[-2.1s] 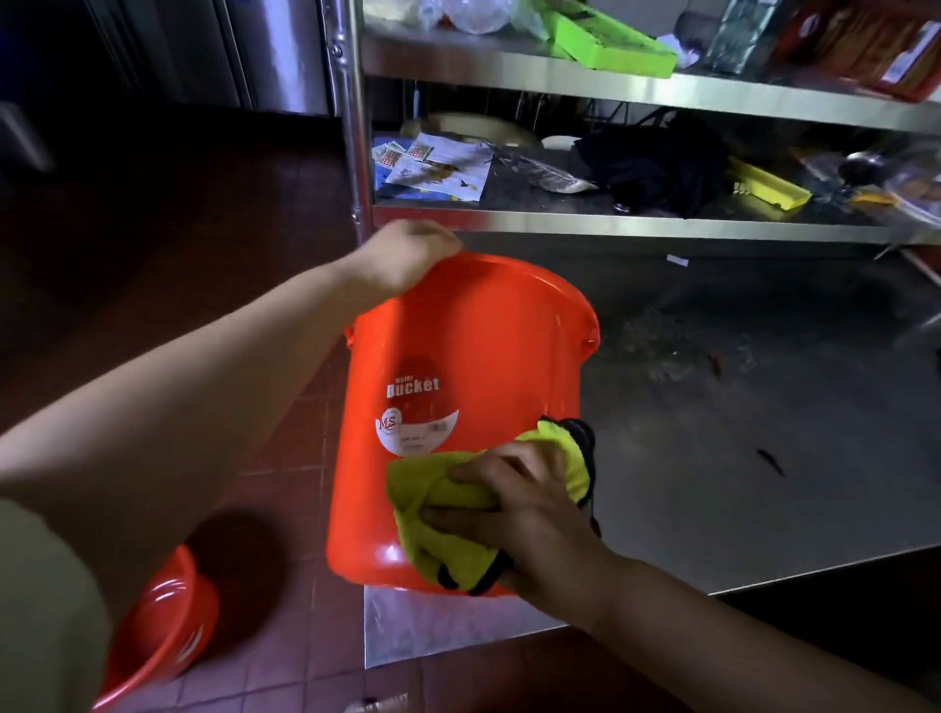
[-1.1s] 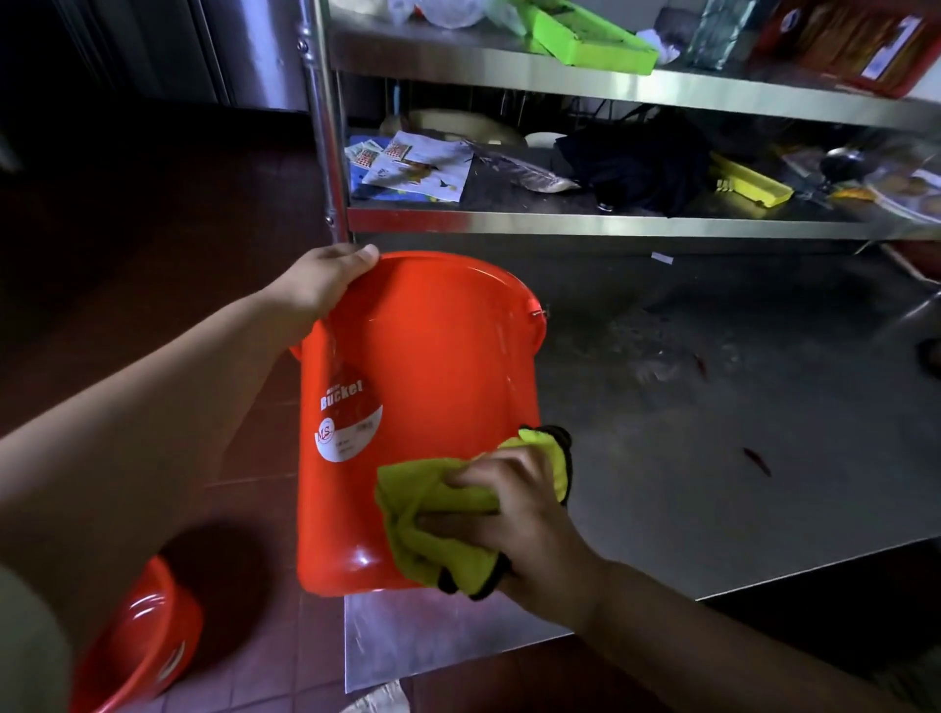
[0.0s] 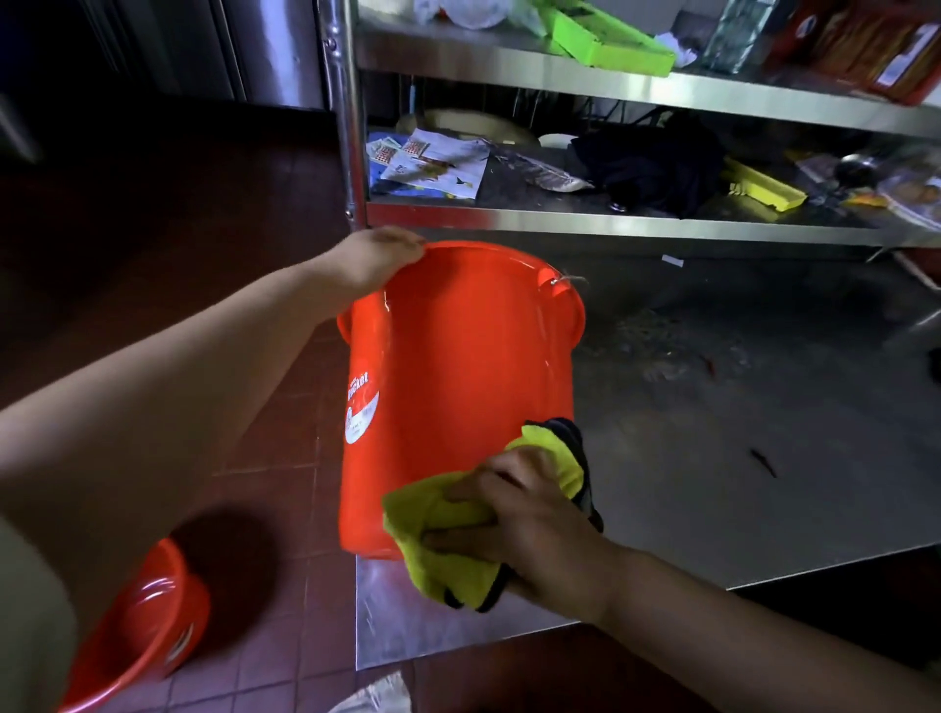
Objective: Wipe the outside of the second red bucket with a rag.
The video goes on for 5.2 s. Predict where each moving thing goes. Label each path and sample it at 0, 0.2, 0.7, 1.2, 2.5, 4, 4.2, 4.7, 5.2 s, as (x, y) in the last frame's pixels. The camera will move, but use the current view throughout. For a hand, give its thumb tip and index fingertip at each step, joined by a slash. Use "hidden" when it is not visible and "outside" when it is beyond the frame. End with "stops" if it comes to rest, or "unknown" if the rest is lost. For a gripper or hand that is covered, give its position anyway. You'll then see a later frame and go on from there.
red plastic bucket: (456, 390) (446, 392) (456, 408) (446, 396) (457, 423) (442, 418) (436, 425) (466, 431) (444, 418)
yellow rag with black trim: (478, 515) (464, 457) (490, 321) (489, 431) (484, 305) (460, 463) (471, 546) (485, 304) (485, 525)
left hand: (417, 251)/(421, 243) (424, 237)/(411, 237) (426, 241)/(420, 244) (397, 241)/(410, 258) (434, 251)/(427, 254) (454, 261)/(442, 270) (441, 260)/(440, 269) (438, 254)/(439, 260) (395, 260)/(405, 274)
right hand: (457, 566)/(420, 536) (442, 484)/(423, 448) (469, 348)/(457, 307) (485, 463)/(447, 447) (471, 324)/(460, 288) (426, 491)/(404, 461) (453, 598)/(413, 558) (458, 324)/(448, 291) (479, 541)/(443, 528)

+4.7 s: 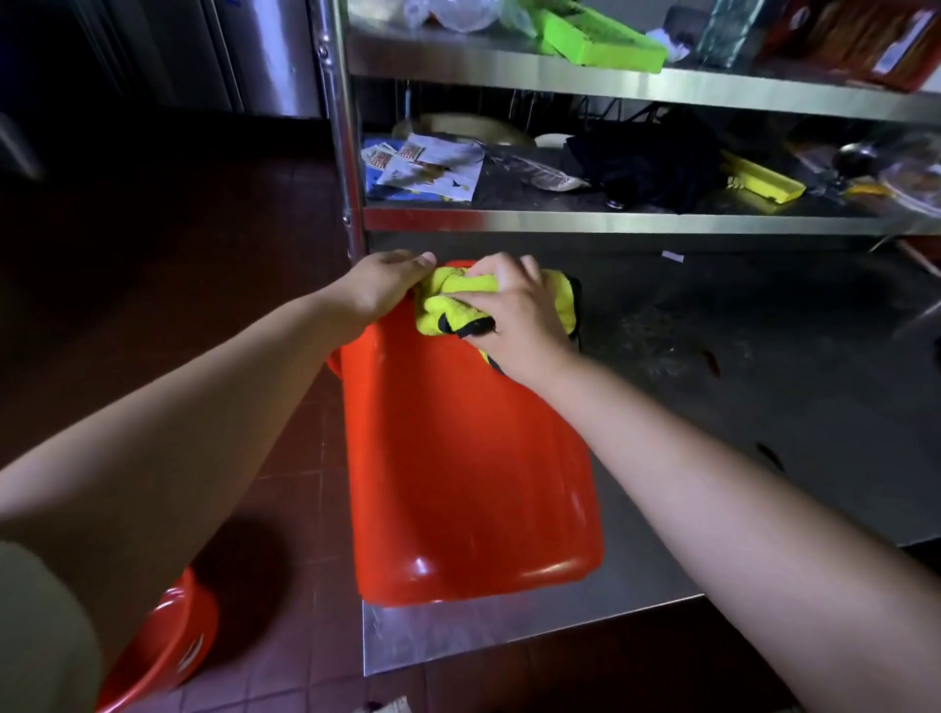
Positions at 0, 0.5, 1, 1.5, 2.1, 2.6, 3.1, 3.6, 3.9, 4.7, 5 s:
red plastic bucket: (468, 434) (445, 421) (450, 430) (430, 416) (464, 420) (454, 411) (449, 418) (425, 405) (451, 419) (441, 414) (444, 411)
yellow rag with black trim: (482, 306) (488, 528) (475, 311) (459, 531) (491, 305) (509, 484) (475, 323) (451, 505) (484, 301) (487, 414) (463, 287)
left hand: (434, 258)/(436, 264) (392, 265)/(402, 279) (383, 268)/(398, 282) (409, 265)/(420, 261) (434, 254)/(418, 261) (410, 256)/(414, 267) (373, 265)/(378, 287) (418, 255)/(413, 255) (424, 252)/(411, 250) (376, 258)/(382, 273) (352, 266)/(362, 284)
right hand: (456, 327)/(445, 294) (482, 545)/(445, 532) (459, 341)/(447, 302) (441, 570)/(401, 544) (472, 335)/(463, 296) (505, 491)/(476, 468) (461, 357)/(442, 316) (432, 543)/(392, 524) (477, 327)/(463, 291) (498, 428)/(460, 410) (456, 301)/(448, 267)

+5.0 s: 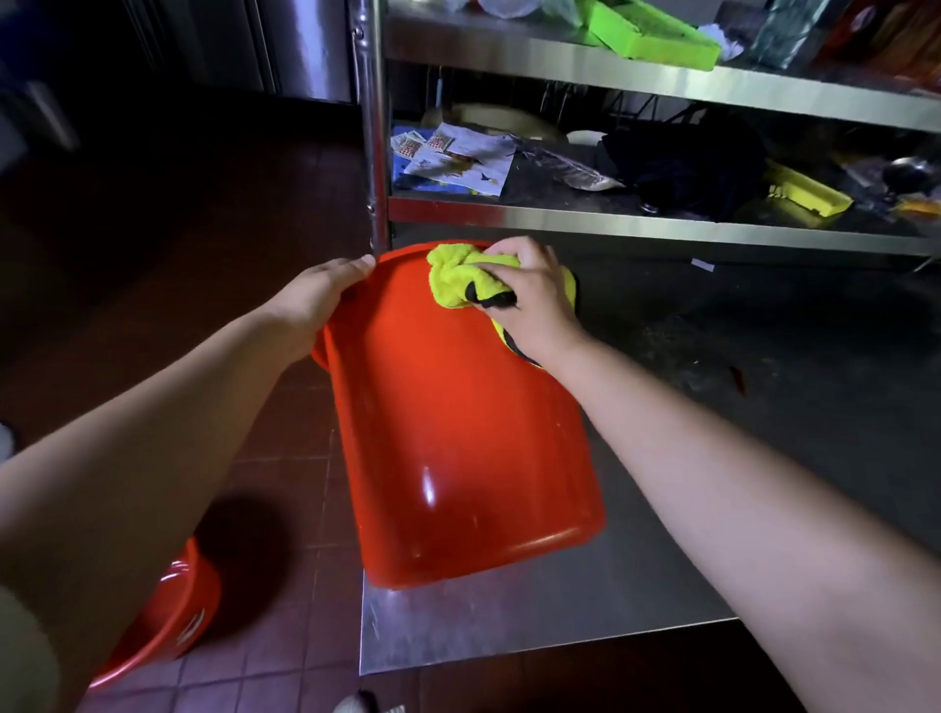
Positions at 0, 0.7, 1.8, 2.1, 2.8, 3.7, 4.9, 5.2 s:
red plastic bucket: (459, 415) (441, 404) (437, 418) (468, 422) (429, 417) (419, 461) (476, 416) (483, 408)
yellow rag with black trim: (488, 287) (467, 506) (483, 392) (500, 302) (479, 516) (465, 316) (509, 414) (526, 430)
left hand: (374, 258)/(383, 278) (441, 246)/(442, 241) (405, 245)/(407, 257) (407, 255)/(412, 266) (429, 222)/(428, 201) (397, 219)/(393, 244) (413, 265)/(402, 302) (423, 263)/(415, 293)
right hand: (479, 301)/(474, 266) (453, 557)/(404, 519) (492, 412)/(454, 380) (513, 330)/(475, 297) (462, 556)/(422, 529) (486, 344)/(447, 304) (485, 457)/(447, 398) (526, 456)/(469, 419)

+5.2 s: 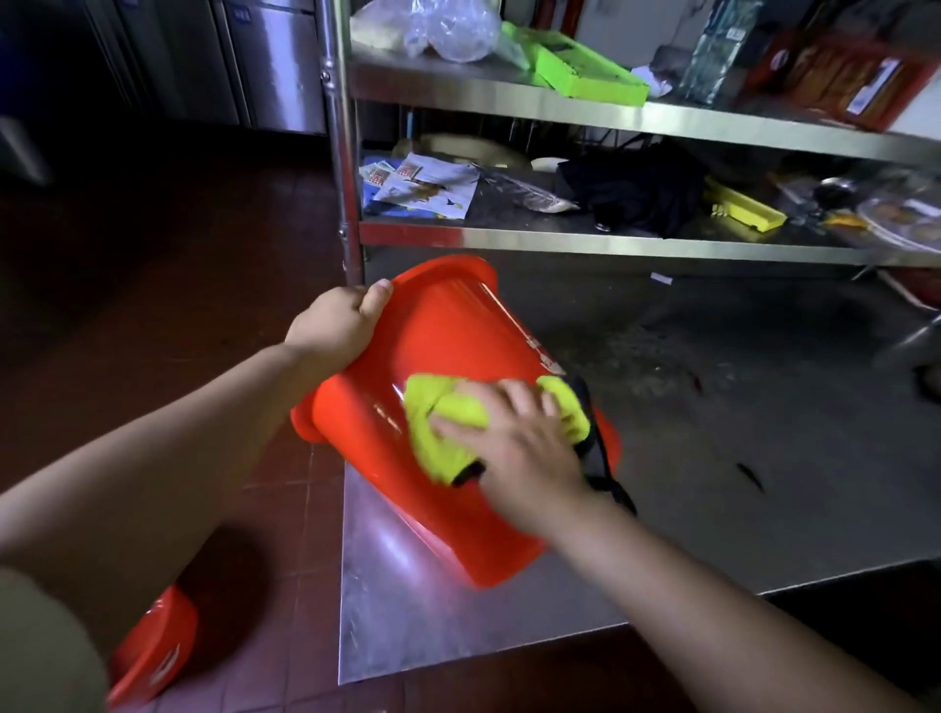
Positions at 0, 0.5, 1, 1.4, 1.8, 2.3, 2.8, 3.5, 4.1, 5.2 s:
red plastic bucket: (448, 412) (440, 427) (451, 412) (421, 444) (388, 461) (373, 454) (387, 458) (421, 350) (430, 340) (430, 340)
yellow rag with black trim: (485, 426) (551, 422) (524, 457) (539, 406) (375, 392) (408, 323) (494, 407) (600, 521) (587, 499) (606, 559)
left hand: (387, 279)/(382, 308) (398, 276)/(381, 308) (395, 276)/(382, 308) (290, 331)/(285, 373) (334, 265)/(326, 312) (303, 326)/(305, 329) (323, 329)/(304, 334) (467, 321)/(427, 300) (548, 481)/(536, 415) (487, 484)/(490, 479)
right hand: (485, 450)/(432, 419) (540, 463)/(514, 396) (528, 502)/(476, 437) (529, 414)/(530, 402) (345, 436)/(297, 381) (400, 338)/(396, 312) (481, 425)/(480, 395) (596, 511)/(586, 485) (598, 480)/(614, 485) (609, 426)/(601, 411)

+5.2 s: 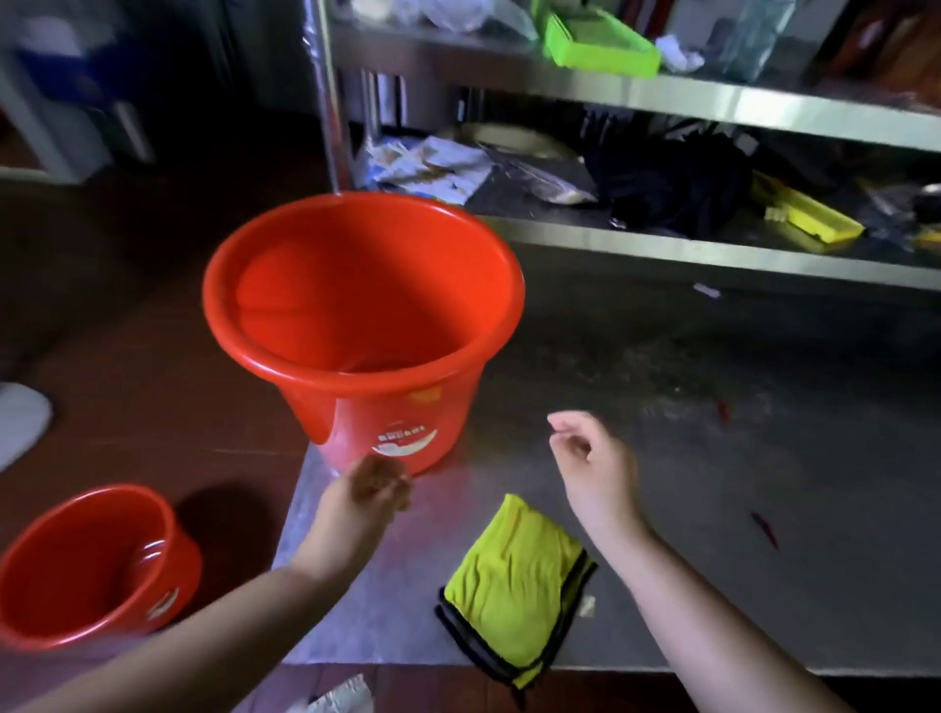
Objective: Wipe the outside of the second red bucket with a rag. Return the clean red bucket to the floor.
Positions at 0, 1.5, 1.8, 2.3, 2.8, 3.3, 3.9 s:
red plastic bucket: (368, 323) (124, 355) (203, 423) (283, 449) (302, 441) stops
red plastic bucket: (97, 567) (97, 567) (97, 567) (97, 567) (97, 567) (86, 564) (172, 586)
left hand: (402, 483)/(404, 479) outside (129, 439)/(118, 430) (223, 475)/(224, 468) (221, 487)/(226, 481) (58, 595)/(65, 588) (31, 709)/(69, 674)
right hand: (556, 440)/(547, 422) (117, 401)/(144, 381) (178, 455)/(226, 452) (278, 494)/(311, 467) (291, 492)/(310, 466) (107, 581)/(112, 572) (175, 645)/(178, 634)

